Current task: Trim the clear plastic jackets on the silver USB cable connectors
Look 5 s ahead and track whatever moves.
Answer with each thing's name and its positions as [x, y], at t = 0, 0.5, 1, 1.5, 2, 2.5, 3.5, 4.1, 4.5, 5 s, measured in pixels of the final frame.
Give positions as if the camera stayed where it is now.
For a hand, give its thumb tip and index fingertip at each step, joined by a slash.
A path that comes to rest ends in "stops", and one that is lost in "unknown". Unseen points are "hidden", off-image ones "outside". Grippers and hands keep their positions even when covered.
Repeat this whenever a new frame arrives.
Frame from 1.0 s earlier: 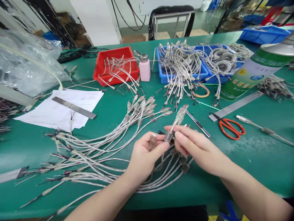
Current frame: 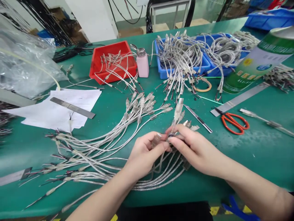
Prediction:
black-handled flush cutters: [175, 139] [180, 127] [181, 127] [181, 127] [180, 127] [180, 126] [182, 141] [197, 124] [192, 126] [169, 137]
silver USB cable: [172, 136] [174, 138] [176, 139] [177, 140] [173, 142] [173, 141] [166, 142] [174, 145] [167, 136] [167, 138]
silver USB cable: [156, 142] [158, 140] [159, 142] [161, 145] [159, 144] [160, 142] [158, 152] hidden hidden hidden
left hand: [170, 143]/[169, 142] [172, 145]/[171, 143] [175, 150]/[173, 143] [175, 151]/[174, 148] [178, 157]/[169, 145] [174, 146]/[171, 144] [175, 151]/[169, 133] [176, 157]/[175, 155] [168, 144]/[162, 140] [167, 145]/[163, 143]
right hand: [172, 139]/[167, 137] [178, 125]/[174, 129] [177, 126]/[179, 131] [177, 125]/[178, 132] [178, 126]/[171, 129] [176, 128]/[171, 132] [173, 143]/[171, 145] [198, 109]/[190, 114] [190, 118]/[176, 119] [169, 147]/[161, 133]

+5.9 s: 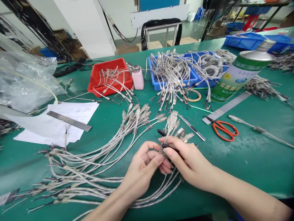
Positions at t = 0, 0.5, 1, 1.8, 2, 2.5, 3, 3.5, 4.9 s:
black-handled flush cutters: [166, 141] [166, 141] [165, 141] [161, 146] [168, 138] [167, 134] [173, 135] [165, 139] [172, 137]
left hand: [164, 154]/[162, 150] [164, 154]/[159, 149] [163, 154]/[158, 150] [161, 155]/[158, 154] [164, 157]/[161, 155] [164, 155]/[165, 156] [167, 158]/[165, 151] [166, 158]/[163, 155] [166, 163]/[169, 152]
right hand: [166, 151]/[158, 143] [167, 151]/[159, 142] [167, 151]/[158, 141] [162, 157]/[158, 147] [167, 149]/[162, 149] [169, 140]/[165, 145] [167, 141]/[164, 142] [167, 144]/[163, 151] [168, 138]/[172, 144]

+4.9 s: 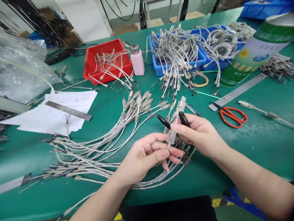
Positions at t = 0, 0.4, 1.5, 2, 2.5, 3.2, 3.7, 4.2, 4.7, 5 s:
thin metal knife blade: [192, 110] [192, 110] [187, 106] [195, 118] [198, 96] [164, 136] [164, 135] [165, 137] [167, 134] [165, 136]
silver USB cable: [172, 137] [172, 138] [158, 126] [157, 128] [155, 126] [157, 127] stops
left hand: [170, 150]/[173, 139] [171, 152]/[170, 140] [162, 139]/[164, 132] [161, 141]/[163, 133] [159, 140]/[161, 131] [160, 140]/[162, 130] [160, 139]/[162, 131] [159, 140]/[161, 132] [160, 141]/[161, 133] [162, 142]/[161, 134]
right hand: [173, 125]/[176, 131] [175, 127]/[172, 131] [185, 106]/[185, 106] [188, 109]/[191, 110] [199, 102]/[193, 99] [170, 137]/[163, 133] stops

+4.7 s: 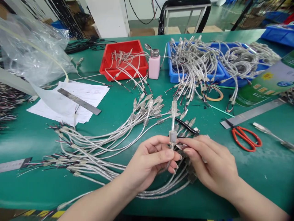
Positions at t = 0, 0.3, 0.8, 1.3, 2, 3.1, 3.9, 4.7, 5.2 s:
thin metal knife blade: [181, 146] [178, 147] [177, 150] [177, 151] [178, 149] [176, 152] [178, 150] [199, 142] [185, 133]
silver USB cable: [173, 136] [174, 137] [169, 140] [172, 141] [171, 140] [171, 140] [171, 140] [174, 142] [168, 129]
left hand: [175, 153]/[175, 143] [177, 154]/[175, 144] [180, 156]/[169, 148] [180, 159]/[169, 149] [180, 158]/[168, 154] [183, 163]/[168, 155] [183, 160]/[168, 155] [183, 161]/[169, 156] [173, 142]/[169, 139]
right hand: [185, 150]/[179, 142] [185, 150]/[179, 143] [185, 154]/[177, 143] [185, 153]/[178, 143] [182, 152]/[177, 143] [182, 154]/[175, 148] [183, 152]/[178, 147] [192, 144]/[190, 141] [185, 135]/[190, 136]

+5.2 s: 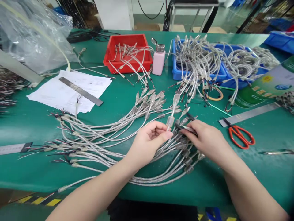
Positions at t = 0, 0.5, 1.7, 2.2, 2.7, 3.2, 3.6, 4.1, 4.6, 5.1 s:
black-handled flush cutters: [190, 125] [206, 124] hidden [213, 122] stops
thin metal knife blade: [185, 128] [209, 112] [218, 116] [213, 124] [218, 125] [219, 125] [208, 120] [179, 137] stops
silver USB cable: [170, 122] [175, 132] [168, 114] [176, 137] [173, 139] [172, 139] [165, 132] [161, 132] stops
silver USB cable: hidden hidden [185, 126] [188, 137] [188, 140] [189, 138] [181, 129] [177, 127] stops
left hand: [173, 134]/[170, 131] [173, 137]/[175, 133] [176, 120]/[169, 122] [186, 148]/[182, 139] [184, 150]/[181, 142] [185, 149]/[182, 142] [179, 142]/[175, 137] [175, 139]/[172, 129] stops
right hand: [184, 130]/[189, 131] [203, 116]/[210, 120] [208, 113]/[201, 119] [196, 122]/[193, 131] [196, 125]/[191, 131] [198, 124]/[187, 128] [202, 127]/[194, 127] [180, 141]/[176, 133] [179, 139]/[179, 137] [180, 141]/[178, 137]

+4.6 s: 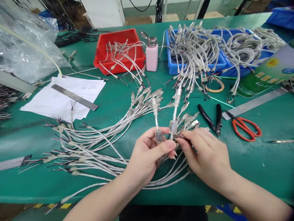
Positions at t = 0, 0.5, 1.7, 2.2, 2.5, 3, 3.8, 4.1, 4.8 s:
thin metal knife blade: [180, 137] [178, 138] [179, 137] [178, 138] [181, 135] [198, 131] [221, 118] [209, 124] [176, 139]
silver USB cable: [174, 127] [173, 127] [171, 129] [171, 129] [173, 129] [178, 133] [199, 139] [188, 142] [172, 128]
left hand: [175, 142]/[170, 132] [173, 142]/[169, 133] [177, 146]/[168, 136] [178, 145]/[168, 136] [177, 144]/[168, 137] [183, 149]/[172, 144] [188, 159]/[190, 155] [187, 156]/[185, 155] [172, 142]/[174, 142]
right hand: [178, 139]/[178, 137] [179, 142]/[177, 138] [178, 141]/[178, 135] [179, 142]/[176, 135] [180, 139]/[179, 133] [186, 135]/[181, 130] [202, 119]/[195, 130] [196, 123]/[190, 132] [183, 143]/[177, 138]

